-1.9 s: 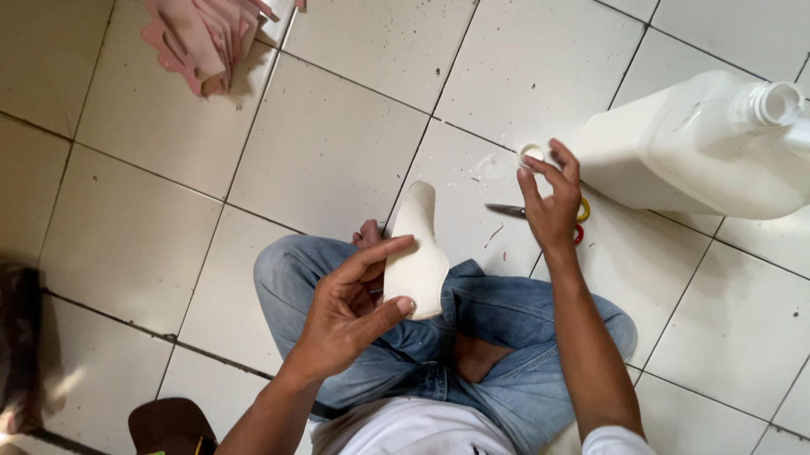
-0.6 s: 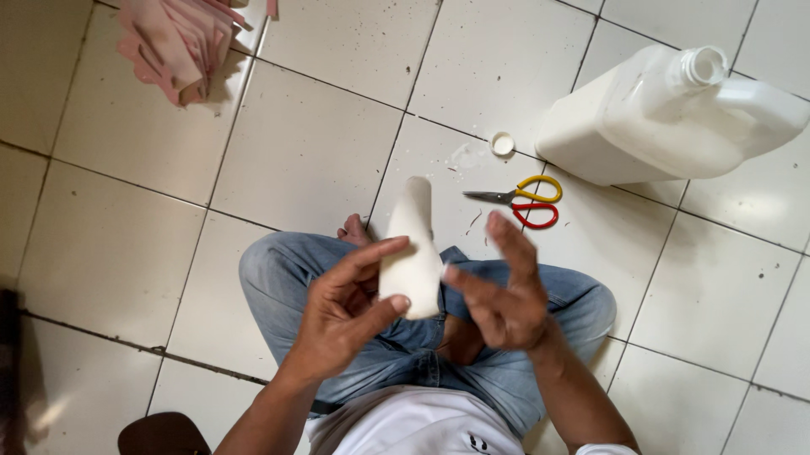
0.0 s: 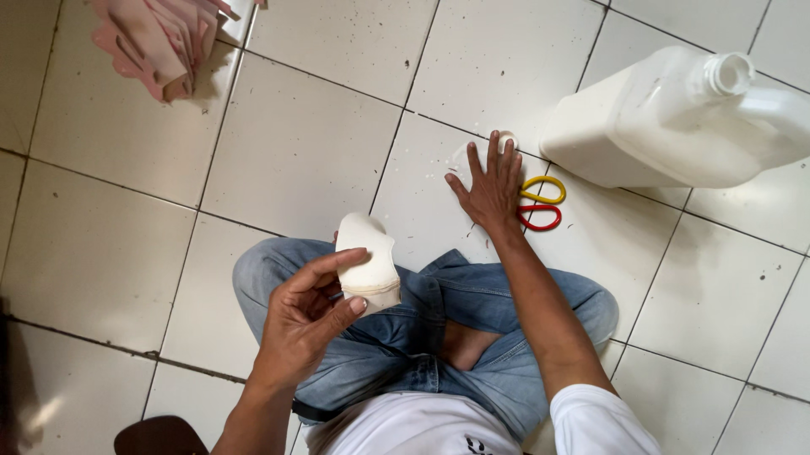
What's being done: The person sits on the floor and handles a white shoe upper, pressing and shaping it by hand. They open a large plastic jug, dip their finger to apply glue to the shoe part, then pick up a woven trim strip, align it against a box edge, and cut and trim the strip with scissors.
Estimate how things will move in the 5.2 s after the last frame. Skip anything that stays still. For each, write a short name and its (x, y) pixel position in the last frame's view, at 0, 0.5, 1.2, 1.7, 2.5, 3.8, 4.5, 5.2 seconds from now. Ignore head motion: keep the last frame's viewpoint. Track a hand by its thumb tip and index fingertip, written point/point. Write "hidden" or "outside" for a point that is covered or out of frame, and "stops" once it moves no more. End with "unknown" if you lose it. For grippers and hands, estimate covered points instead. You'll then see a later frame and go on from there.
white shoe upper: (367, 262) (370, 252) (399, 270) (386, 287) (361, 122) (326, 89) stops
white jug cap: (508, 140) (508, 140) (508, 140) (508, 140) (508, 140) (508, 140) (515, 134) (773, 84)
left hand: (364, 304)/(362, 256) (370, 297)/(364, 245) (391, 312)/(388, 251) (362, 306)/(367, 245) (329, 125)/(326, 111) (419, 220)/(451, 252) (372, 211)/(378, 216) (382, 197)/(391, 203)
right hand: (441, 170)/(468, 132) (412, 206)/(407, 186) (470, 362)/(417, 276) (398, 354)/(438, 231) (530, 251)/(526, 252) (492, 290)/(419, 257) (498, 141)/(518, 104) (735, 108)/outside

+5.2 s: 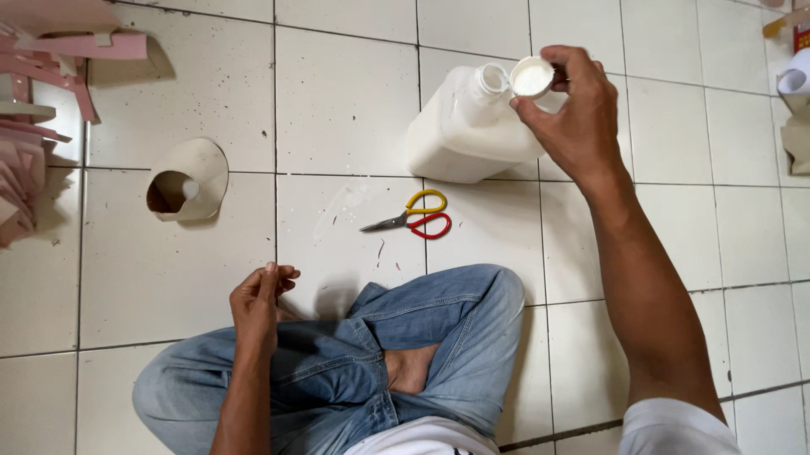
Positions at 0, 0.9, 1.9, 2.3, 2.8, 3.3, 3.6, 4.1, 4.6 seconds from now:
white jug cap: (532, 77) (504, 61) (492, 78) stops
red and yellow scissors: (408, 219) (408, 219) (408, 219) (408, 219) (408, 219) (408, 219) (408, 219) (396, 233) (619, 372)
left hand: (278, 262)/(289, 265) (287, 267)/(289, 261) (288, 261)/(291, 256) (294, 258)/(289, 251) (288, 257)/(288, 250) (289, 259)/(284, 257) (262, 254)/(289, 272) (347, 267)/(353, 263) (393, 277)/(393, 270)
right hand: (515, 100)/(546, 54) (510, 88)/(491, 39) (473, 91)/(500, 70) (468, 87)/(512, 70) (488, 77)/(534, 76) (493, 109)/(509, 90) (420, 214)/(410, 188) (411, 234)/(409, 212) (615, 357)/(614, 353)

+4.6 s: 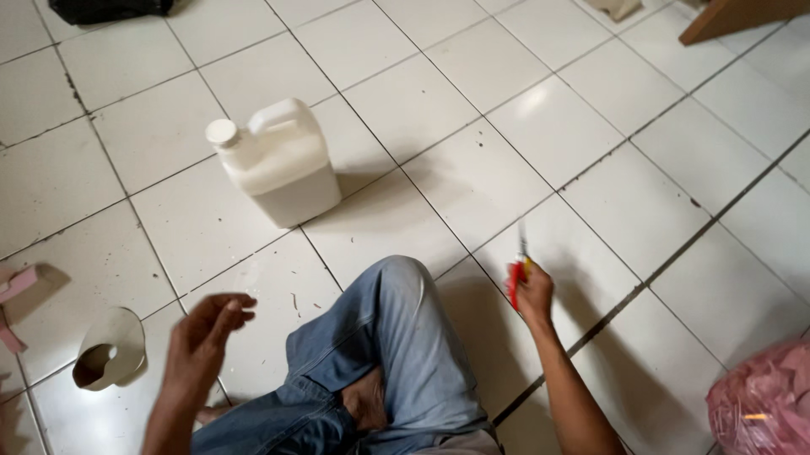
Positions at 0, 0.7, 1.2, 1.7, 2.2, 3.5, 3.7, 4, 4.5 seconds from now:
red and yellow scissors: (520, 265) (669, 162) (535, 126) outside outside outside outside outside outside
left hand: (236, 307)/(248, 304) (275, 168)/(278, 163) (457, 130)/(443, 131) outside outside outside outside outside outside
right hand: (505, 256)/(507, 253) (641, 172)/(642, 189) (541, 148)/(551, 131) (577, 10)/(594, 3) outside outside outside outside outside

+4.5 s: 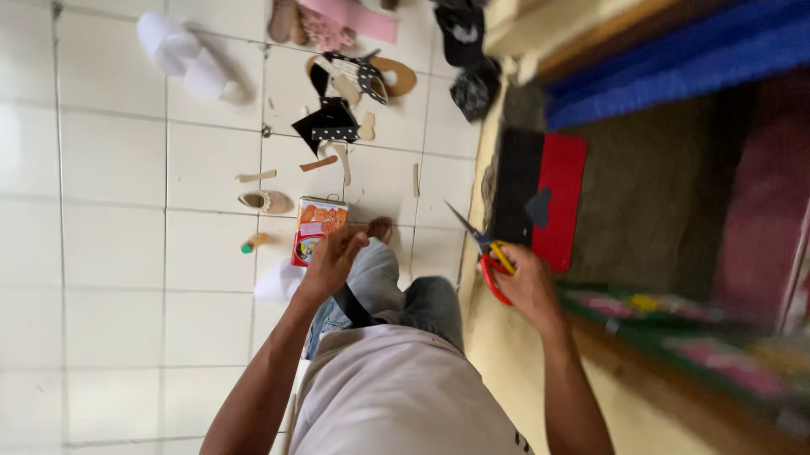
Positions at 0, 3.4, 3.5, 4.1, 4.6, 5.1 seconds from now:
red and yellow scissors: (487, 248) (323, 153) stops
beige woven trim strip: (415, 179) (334, 234) (344, 236) (381, 234) (372, 261) (348, 218)
right hand: (483, 264)/(492, 253) (331, 210)/(314, 209) (340, 214)/(324, 213) (385, 216)/(380, 219) (376, 242)/(361, 241) (351, 210)/(343, 208)

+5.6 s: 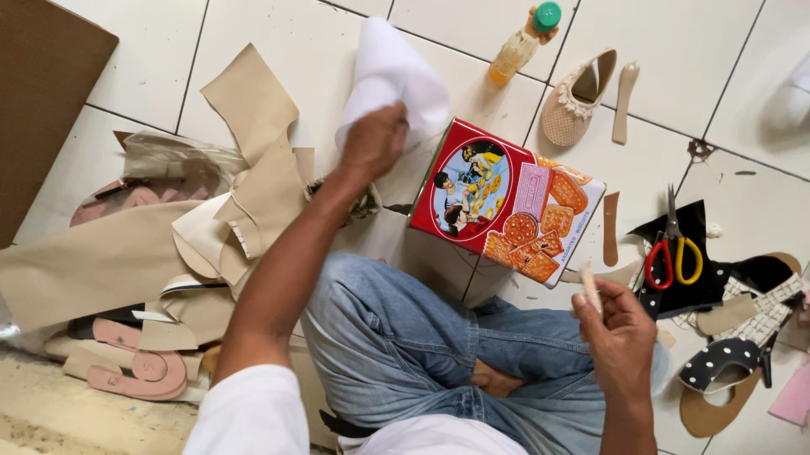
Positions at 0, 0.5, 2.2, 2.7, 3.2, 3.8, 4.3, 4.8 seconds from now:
beige woven trim strip: (591, 291) (475, 238) (585, 197) (523, 219) (408, 345) (454, 306) (532, 318) (643, 321)
curled white sheet: (394, 83) (427, 174) hidden hidden (49, 398) (341, 334) (397, 355) (476, 365)
left hand: (407, 119)/(409, 116) (434, 193)/(443, 186) unknown
right hand: (575, 297)/(585, 279) (452, 246)/(497, 211) (555, 193)/(564, 180) (497, 225)/(499, 205) (385, 371)/(370, 301) (425, 319)/(430, 291) (471, 345)/(528, 283) (589, 345)/(594, 286)

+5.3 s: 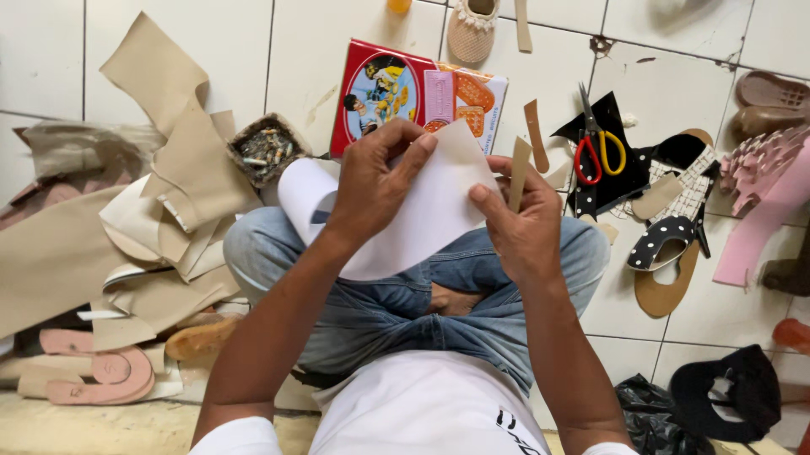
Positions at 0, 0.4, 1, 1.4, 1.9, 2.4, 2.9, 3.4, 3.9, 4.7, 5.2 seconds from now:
beige woven trim strip: (518, 174) (536, 146) (527, 147) (513, 144) (517, 153) (512, 153) (503, 141) (501, 149) (495, 149) stops
curled white sheet: (405, 209) (402, 173) (398, 159) (370, 104) (350, 138) (346, 139) (344, 141) stops
left hand: (434, 145)/(429, 149) (464, 147)/(458, 102) (326, 164)/(340, 130) (374, 177)/(401, 120) (460, 184)/(467, 131) (455, 183)/(460, 145) (455, 179)/(454, 150) (457, 182)/(449, 157) (456, 182)/(453, 154) (454, 183)/(471, 143) (456, 182)/(452, 150)
right hand: (474, 188)/(484, 157) (490, 149)/(507, 129) (485, 155)/(503, 127) (480, 146)/(504, 128) (517, 164)/(517, 150) (516, 159)/(518, 152) (506, 140)/(507, 134) (498, 148)/(503, 141) (494, 151)/(499, 142) stops

